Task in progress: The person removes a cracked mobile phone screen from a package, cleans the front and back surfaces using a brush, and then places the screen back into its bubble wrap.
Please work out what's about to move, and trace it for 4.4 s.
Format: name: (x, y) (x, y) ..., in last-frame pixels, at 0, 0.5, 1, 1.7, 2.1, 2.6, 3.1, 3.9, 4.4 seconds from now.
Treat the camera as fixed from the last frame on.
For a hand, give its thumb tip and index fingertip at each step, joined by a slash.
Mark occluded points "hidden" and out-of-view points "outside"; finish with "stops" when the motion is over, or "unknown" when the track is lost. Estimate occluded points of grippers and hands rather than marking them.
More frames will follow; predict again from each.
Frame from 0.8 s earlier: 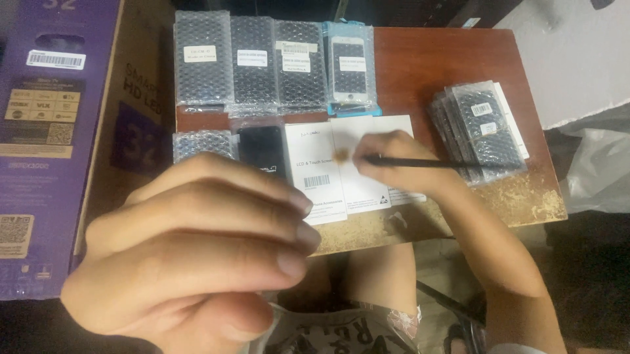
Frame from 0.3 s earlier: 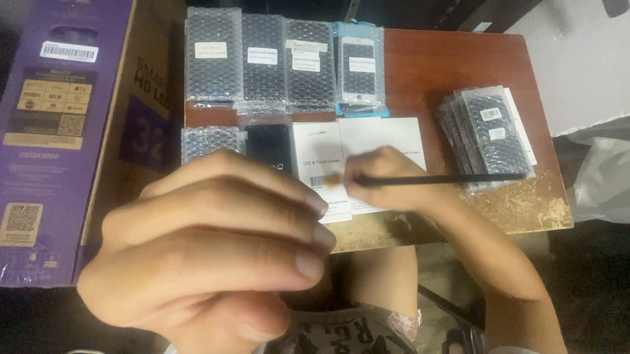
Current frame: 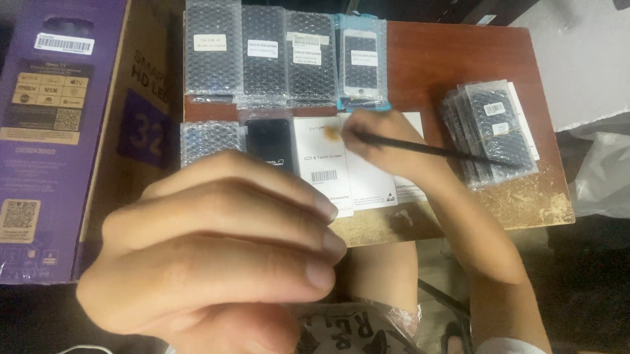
black-handled brush: (423, 148) (406, 171) (454, 225) outside outside (610, 310) (535, 248) (452, 173) hidden
white LCD screen box: (525, 122) (525, 122) (525, 122) (525, 122) (525, 122) (619, 111) (618, 109) (511, 113) (434, 158)
left hand: (278, 339)/(323, 266) (275, 330)/(310, 281) outside/(324, 283) (570, 275)/(559, 261) (579, 180)/(555, 177) (537, 149)/(549, 137) (535, 129)/(539, 131) (498, 103)/(531, 76) (429, 142)/(461, 113)
right hand: (345, 140)/(347, 143) (332, 153)/(329, 147) (400, 203)/(402, 190) outside outside outside/(603, 324) (522, 263)/(529, 269) (455, 195)/(458, 195) (459, 164)/(465, 163)

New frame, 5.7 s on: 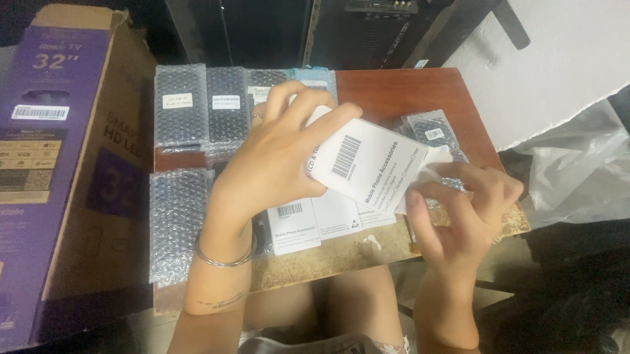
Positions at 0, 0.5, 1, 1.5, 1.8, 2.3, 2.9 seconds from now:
white LCD screen box: (345, 155) (350, 144) (295, 109) (451, 140) (462, 143) (482, 135) (514, 128)
bubble-wrapped phone screen: hidden hidden (468, 158) outside outside (589, 256) (509, 214)
left hand: (320, 176)/(353, 120) (308, 155)/(365, 118) (300, 153)/(285, 78) (438, 172)/(450, 116) (429, 176)/(449, 133) (433, 162)/(472, 124) (486, 163)/(496, 161)
right hand: (414, 187)/(422, 186) (389, 175)/(394, 159) (510, 207)/(511, 223) (593, 298)/(594, 307) (598, 316)/(602, 310) (583, 296)/(570, 304) (539, 261)/(533, 265)

